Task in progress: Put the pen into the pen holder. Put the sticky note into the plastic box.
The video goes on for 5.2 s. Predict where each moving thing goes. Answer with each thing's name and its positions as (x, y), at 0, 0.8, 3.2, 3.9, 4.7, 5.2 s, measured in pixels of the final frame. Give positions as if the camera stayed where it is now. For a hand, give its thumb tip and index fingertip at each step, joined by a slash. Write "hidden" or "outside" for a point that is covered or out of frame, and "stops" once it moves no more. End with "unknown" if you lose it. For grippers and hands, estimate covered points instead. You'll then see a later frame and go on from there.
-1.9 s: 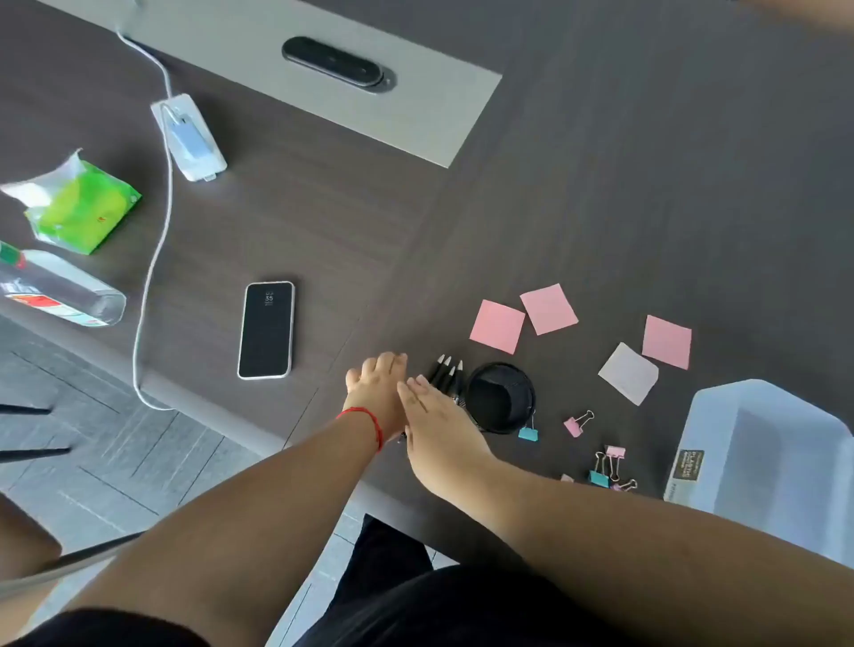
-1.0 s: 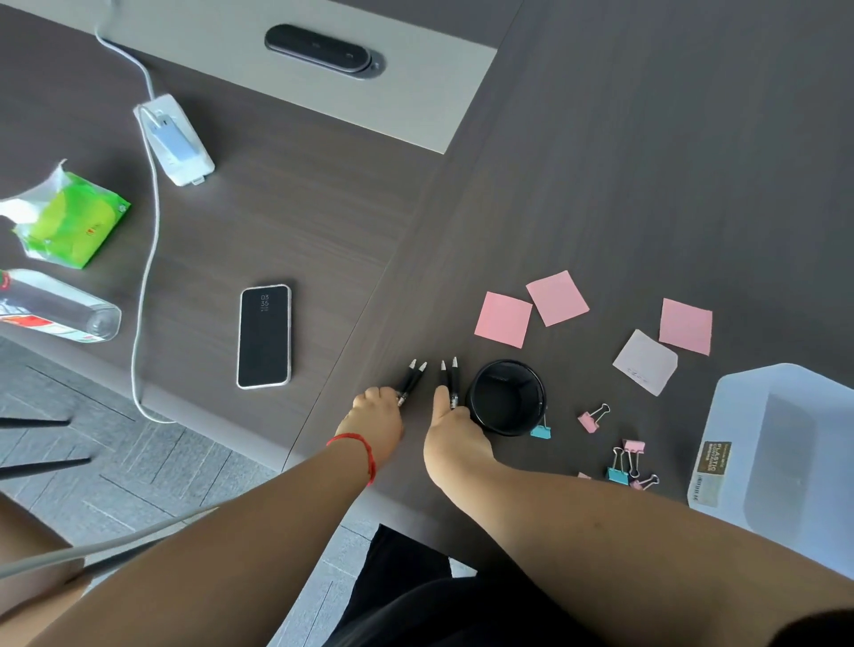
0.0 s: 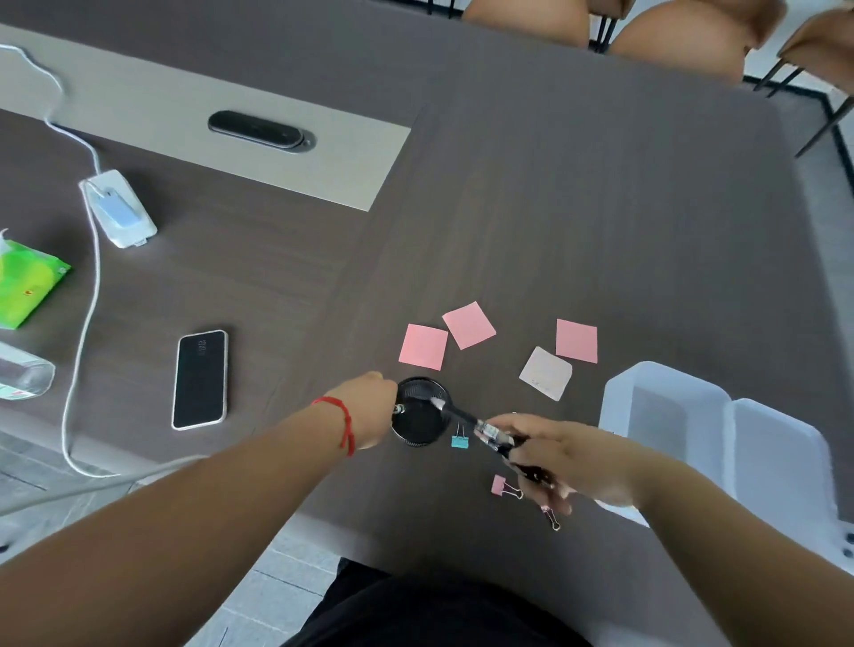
pair of black pens: (399, 404) (410, 403) (420, 403) stops
pair of black pens: (494, 438) (409, 428) stops
pink sticky note: (423, 347) (423, 347) (495, 312) (590, 351) (662, 422) (643, 408)
pink sticky note: (468, 326) (468, 326) (502, 304) (606, 341) hidden hidden
pale pink sticky note: (546, 374) (546, 374) (577, 335) (611, 354) (676, 419) (660, 409)
pink sticky note: (576, 340) (576, 340) (566, 341) (605, 349) hidden hidden
left hand: (380, 413)/(382, 407) (398, 408)/(396, 388) (487, 304)/(483, 304) (592, 314)/(612, 331) (698, 405)/(695, 411) (685, 365)/(701, 381)
right hand: (514, 450)/(479, 443) (484, 389)/(487, 395) (575, 351)/(585, 346) (614, 360)/(625, 350) unknown

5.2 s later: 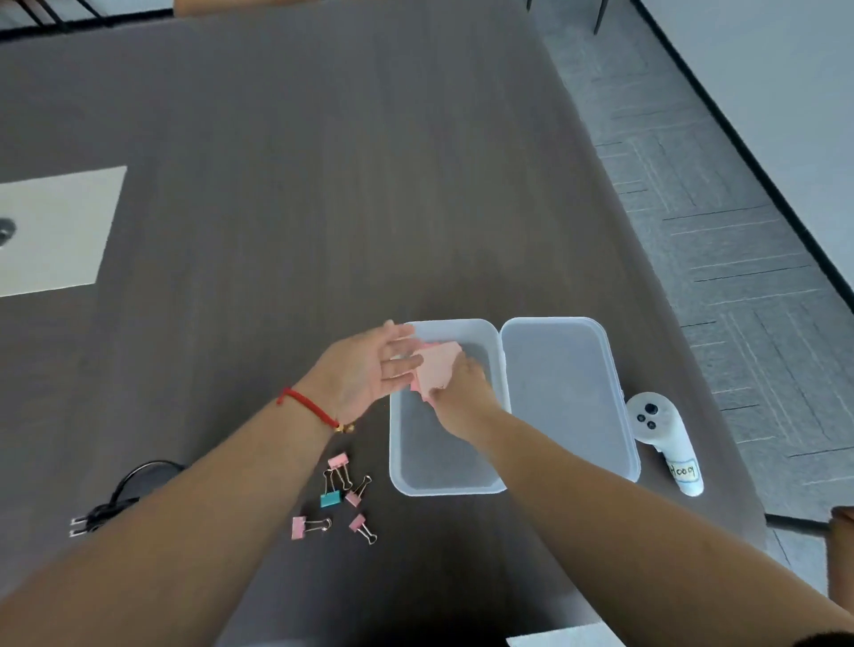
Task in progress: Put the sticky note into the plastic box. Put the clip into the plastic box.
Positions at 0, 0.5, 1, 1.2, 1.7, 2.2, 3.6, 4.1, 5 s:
teal binder clip: (246, 499) (246, 499) (246, 499) (246, 499) (246, 499) (246, 499) (246, 499) (336, 489) (433, 440)
teal binder clip: (330, 498) (330, 498) (330, 498) (327, 488) (336, 480) (332, 480) hidden (420, 470) (420, 470)
pink binder clip: (289, 461) (289, 461) (289, 461) (297, 469) (283, 467) (271, 458) (444, 412) stops
pink binder clip: (299, 527) (299, 527) (299, 527) (295, 504) (290, 484) (281, 469) hidden (449, 428) (449, 428)
pink binder clip: (338, 462) (338, 462) (338, 462) (330, 464) hidden hidden hidden (452, 431) (452, 431)
pair of pink binder clips: (356, 511) (356, 511) (356, 511) (356, 511) (356, 511) (356, 511) (356, 511) (391, 482) (455, 429)
left hand: (394, 327)/(417, 336) (321, 555)/(319, 457) (308, 533)/(307, 449) (309, 527)/(310, 471) (259, 529)/(285, 480) (281, 481)/(282, 470) (363, 425)/(366, 412) (326, 495)/(335, 477) (424, 429)/(432, 425)
right hand: (428, 388)/(450, 358) (336, 549)/(333, 481) (321, 513)/(334, 443) (322, 497)/(324, 454) (339, 491)/(333, 454) (337, 494)/(334, 454) (367, 466)/(376, 425) (351, 524)/(346, 497) (476, 441)/(467, 431)

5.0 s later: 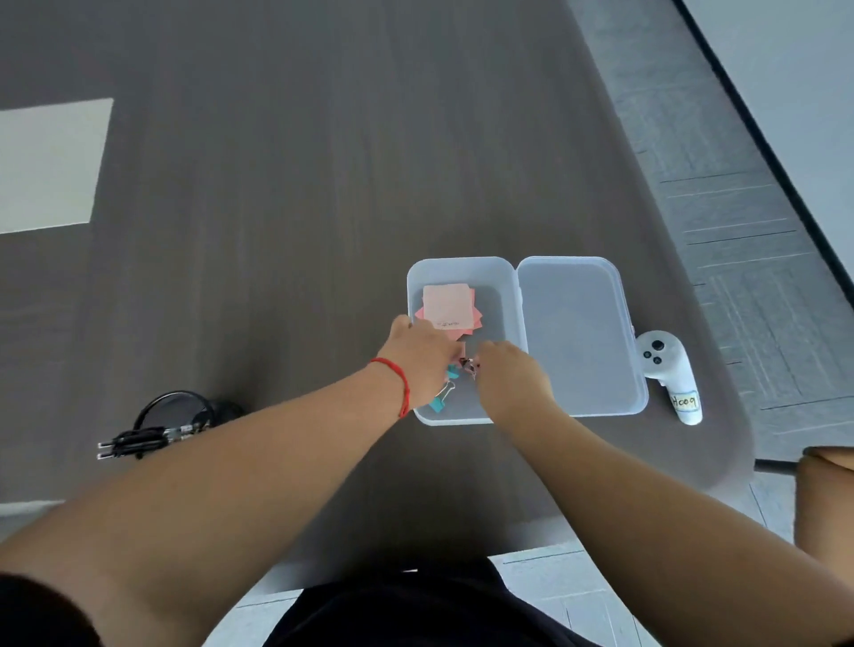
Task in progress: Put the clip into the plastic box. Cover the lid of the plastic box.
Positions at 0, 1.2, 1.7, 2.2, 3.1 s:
teal binder clip: (451, 374) hidden (430, 377) (430, 377) hidden
translucent plastic box lid: (580, 335) (580, 335) (574, 340) (563, 310) (472, 345)
left hand: (444, 362)/(450, 359) (461, 346)/(462, 350) (421, 311)/(424, 329) (403, 311)/(409, 343) (309, 367)/(338, 385)
right hand: (495, 372)/(485, 365) (495, 353)/(484, 351) (589, 335)/(623, 305) (565, 269)/(577, 238) (429, 356)/(416, 315)

